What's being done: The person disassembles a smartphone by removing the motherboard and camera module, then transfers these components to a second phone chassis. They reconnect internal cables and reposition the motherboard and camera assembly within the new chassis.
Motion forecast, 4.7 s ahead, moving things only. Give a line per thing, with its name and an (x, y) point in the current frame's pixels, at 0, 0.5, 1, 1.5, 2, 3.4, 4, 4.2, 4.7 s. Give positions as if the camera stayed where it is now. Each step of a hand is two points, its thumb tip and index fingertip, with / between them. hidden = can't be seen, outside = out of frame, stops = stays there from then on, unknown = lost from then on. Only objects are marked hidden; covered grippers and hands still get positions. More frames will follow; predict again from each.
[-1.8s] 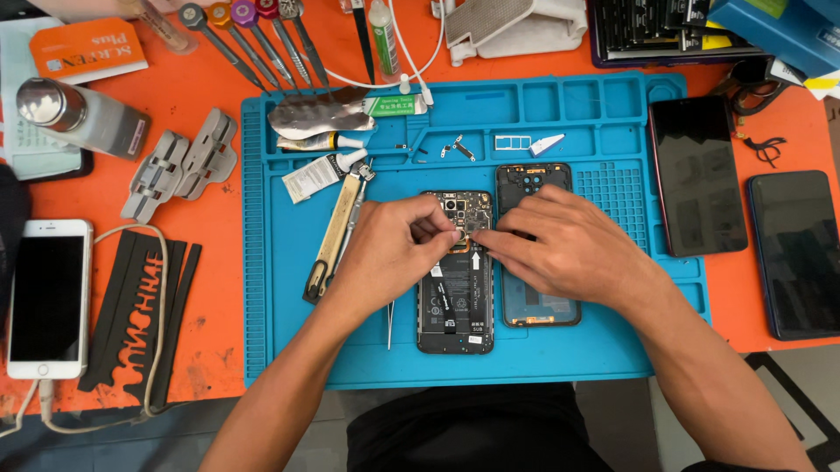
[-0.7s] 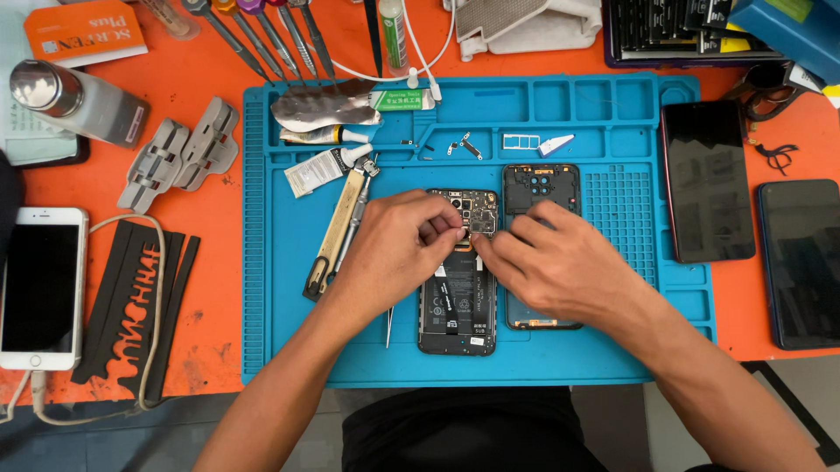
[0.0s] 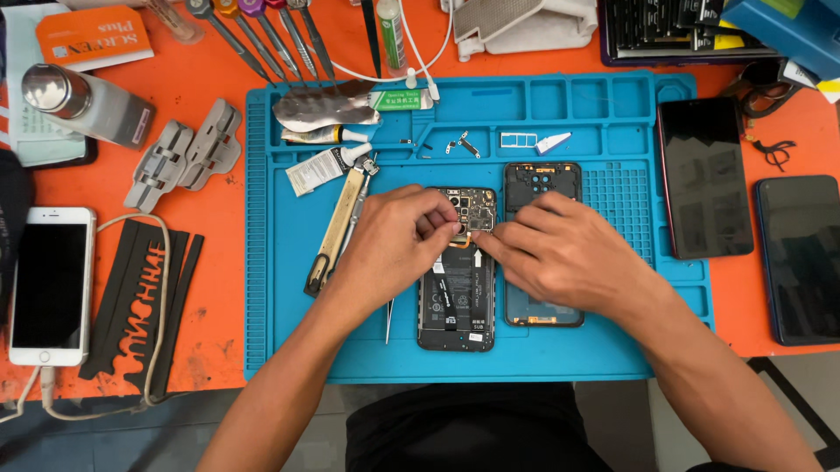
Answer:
left hand: (449, 227)/(456, 222) (427, 224)/(436, 219) (446, 244)/(455, 240) (445, 243)/(445, 218) (446, 243)/(446, 226) (449, 242)/(453, 225) stops
right hand: (493, 253)/(491, 247) (493, 245)/(487, 239) (493, 250)/(490, 246) (493, 250)/(491, 244) (490, 255)/(483, 248) (483, 278)/(487, 262) (482, 282)/(489, 264) (482, 279)/(489, 263) (484, 276)/(485, 260)

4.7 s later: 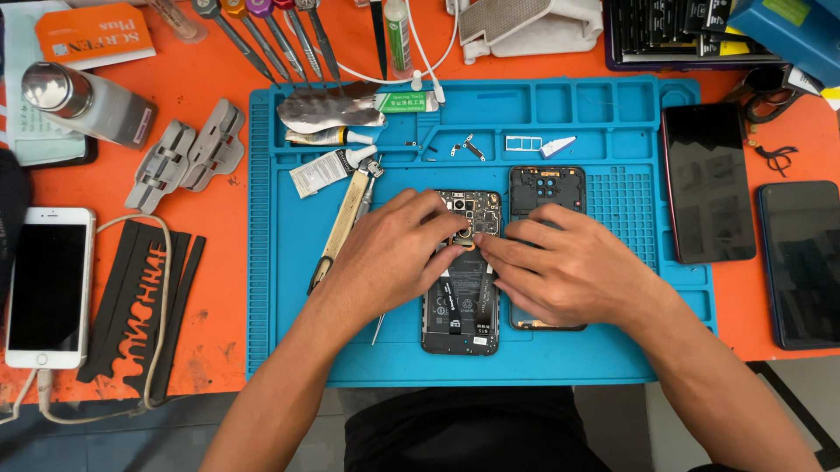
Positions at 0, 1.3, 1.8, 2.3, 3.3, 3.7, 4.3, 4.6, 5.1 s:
left hand: (457, 247)/(463, 228) (454, 244)/(458, 234) (450, 245)/(457, 233) (451, 243)/(458, 231) (456, 241)/(458, 226) (457, 246)/(459, 223) (457, 249)/(456, 229) (454, 250)/(454, 230) (439, 240)/(443, 225)
right hand: (490, 280)/(491, 264) (484, 261)/(485, 244) (482, 261)/(483, 244) (479, 262)/(483, 247) (485, 259)/(483, 242) (484, 258)/(482, 239) (487, 256)/(484, 244) (488, 259)/(486, 246) (492, 262)/(487, 241)

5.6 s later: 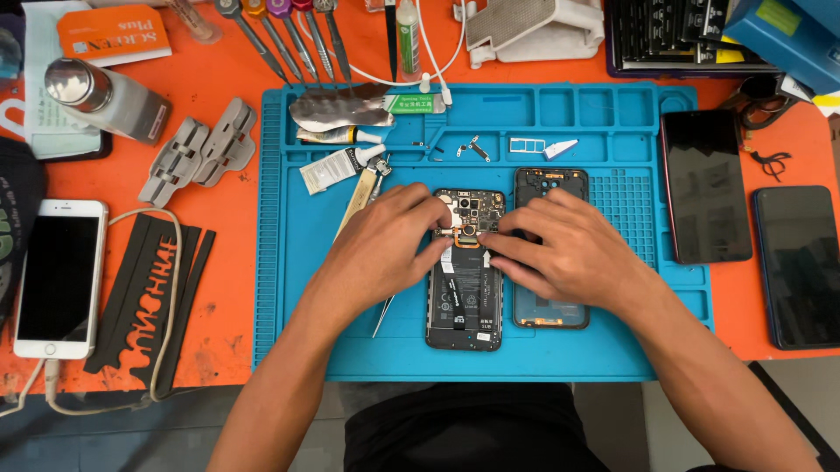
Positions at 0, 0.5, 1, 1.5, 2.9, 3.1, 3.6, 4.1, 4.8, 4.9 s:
left hand: (441, 241)/(443, 227) (444, 237)/(446, 226) (448, 236)/(446, 229) (447, 240)/(451, 242) (437, 235)/(449, 242) (443, 236)/(451, 243) (451, 238)/(448, 243) (491, 311)/(487, 274) (483, 322)/(486, 286) (483, 320)/(487, 286)
right hand: (488, 258)/(487, 246) (484, 260)/(489, 248) (472, 257)/(479, 245) (476, 248)/(482, 248) (502, 248)/(500, 237) (502, 247)/(500, 238) (499, 253)/(497, 245) (503, 246)/(495, 224) (507, 257)/(495, 238) (505, 256)/(496, 237)

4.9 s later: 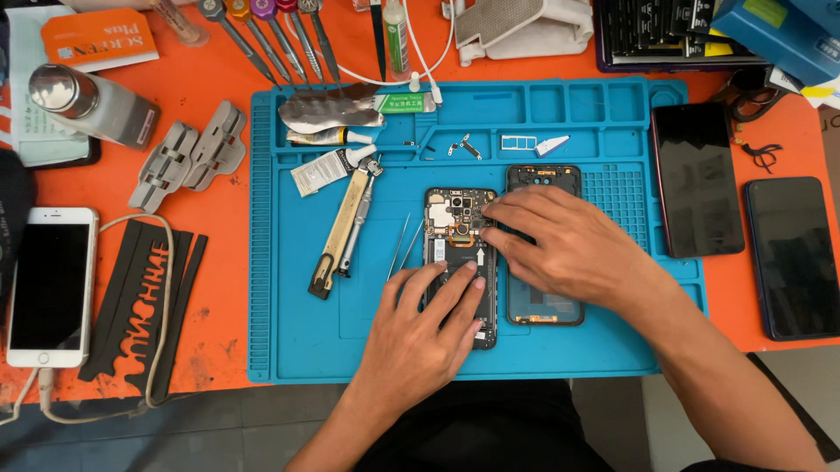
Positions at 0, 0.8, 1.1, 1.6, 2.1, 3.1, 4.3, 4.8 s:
left hand: (478, 316)/(481, 282) (498, 290)/(484, 236) (501, 284)/(475, 237) (496, 286)/(486, 237) (470, 288)/(453, 243) (466, 282)/(441, 231) (446, 276)/(439, 235) (450, 278)/(452, 237)
right hand: (499, 251)/(489, 233) (513, 256)/(489, 232) (523, 242)/(496, 220) (512, 243)/(490, 224) (502, 262)/(478, 239) (491, 273)/(475, 236) (500, 269)/(467, 244) (571, 211)/(562, 170)

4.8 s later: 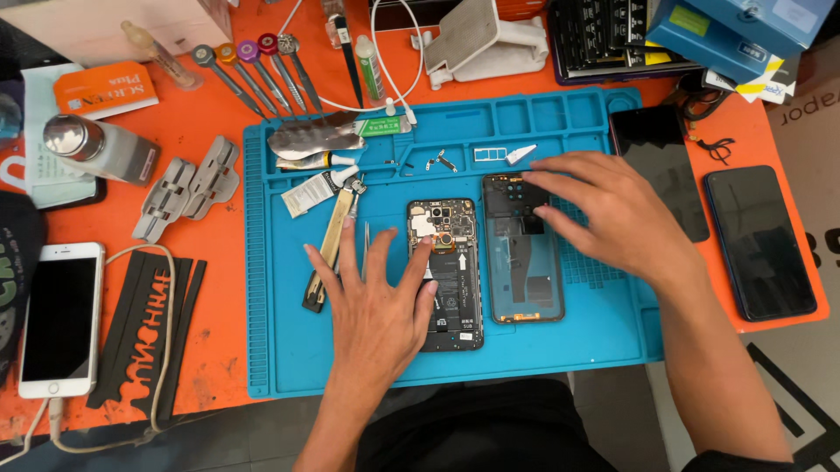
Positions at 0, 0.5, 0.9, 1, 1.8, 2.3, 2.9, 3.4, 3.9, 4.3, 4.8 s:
black plastic motherboard cover with camera window: (517, 198) (514, 195) (529, 175) (521, 183) (455, 195) (441, 218) (436, 217) (437, 219) (439, 229) (459, 193) (456, 199)
left hand: (432, 283)/(431, 244) (432, 280)/(419, 249) (425, 278)/(420, 245) (443, 279)/(439, 239) (436, 235)/(433, 174) (414, 245)/(420, 191) (411, 245)/(416, 195) (407, 240)/(415, 200) (411, 236)/(419, 203) (421, 237)/(425, 228) (423, 248)/(424, 236)
right hand: (540, 212)/(527, 176) (531, 194)/(516, 187) (563, 171)/(549, 168) (550, 180)/(539, 169) (486, 204)/(473, 165) (474, 241)/(457, 190) (471, 236)/(454, 194) (471, 236)/(457, 203) (469, 235)/(456, 214) (494, 199)/(491, 179) (490, 203)/(486, 187)

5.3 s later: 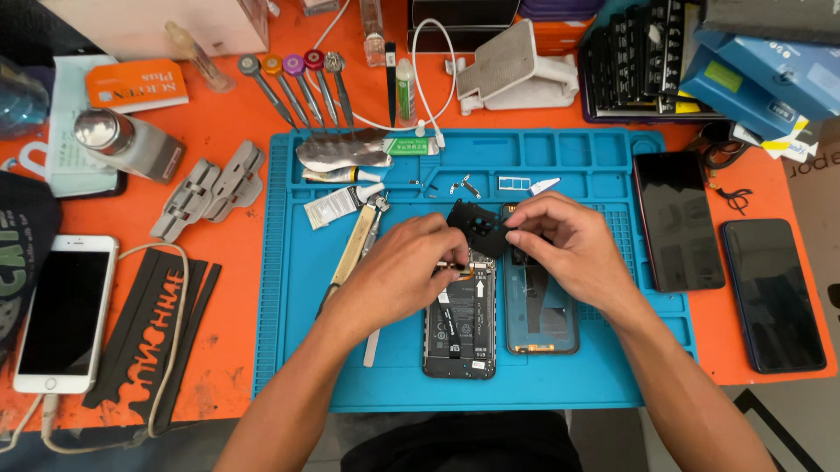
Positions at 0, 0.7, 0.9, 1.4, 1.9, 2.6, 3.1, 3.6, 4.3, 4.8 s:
black plastic motherboard cover with camera window: (478, 229) (471, 252) (468, 249) stops
left hand: (453, 274)/(459, 266) (450, 270)/(456, 268) (448, 266)/(458, 260) (430, 260)/(435, 224) (432, 262)/(435, 229) (432, 262)/(433, 231) (430, 261)/(433, 236) (428, 255)/(433, 230) (425, 265)/(431, 242) (429, 262)/(434, 224)
right hand: (513, 237)/(509, 222) (502, 251)/(490, 238) (499, 243)/(485, 233) (489, 260)/(482, 236) (489, 267)/(485, 239) (494, 263)/(485, 237) (494, 264)/(490, 258) (496, 278)/(493, 264) (494, 284)/(491, 273) (500, 287)/(496, 278)

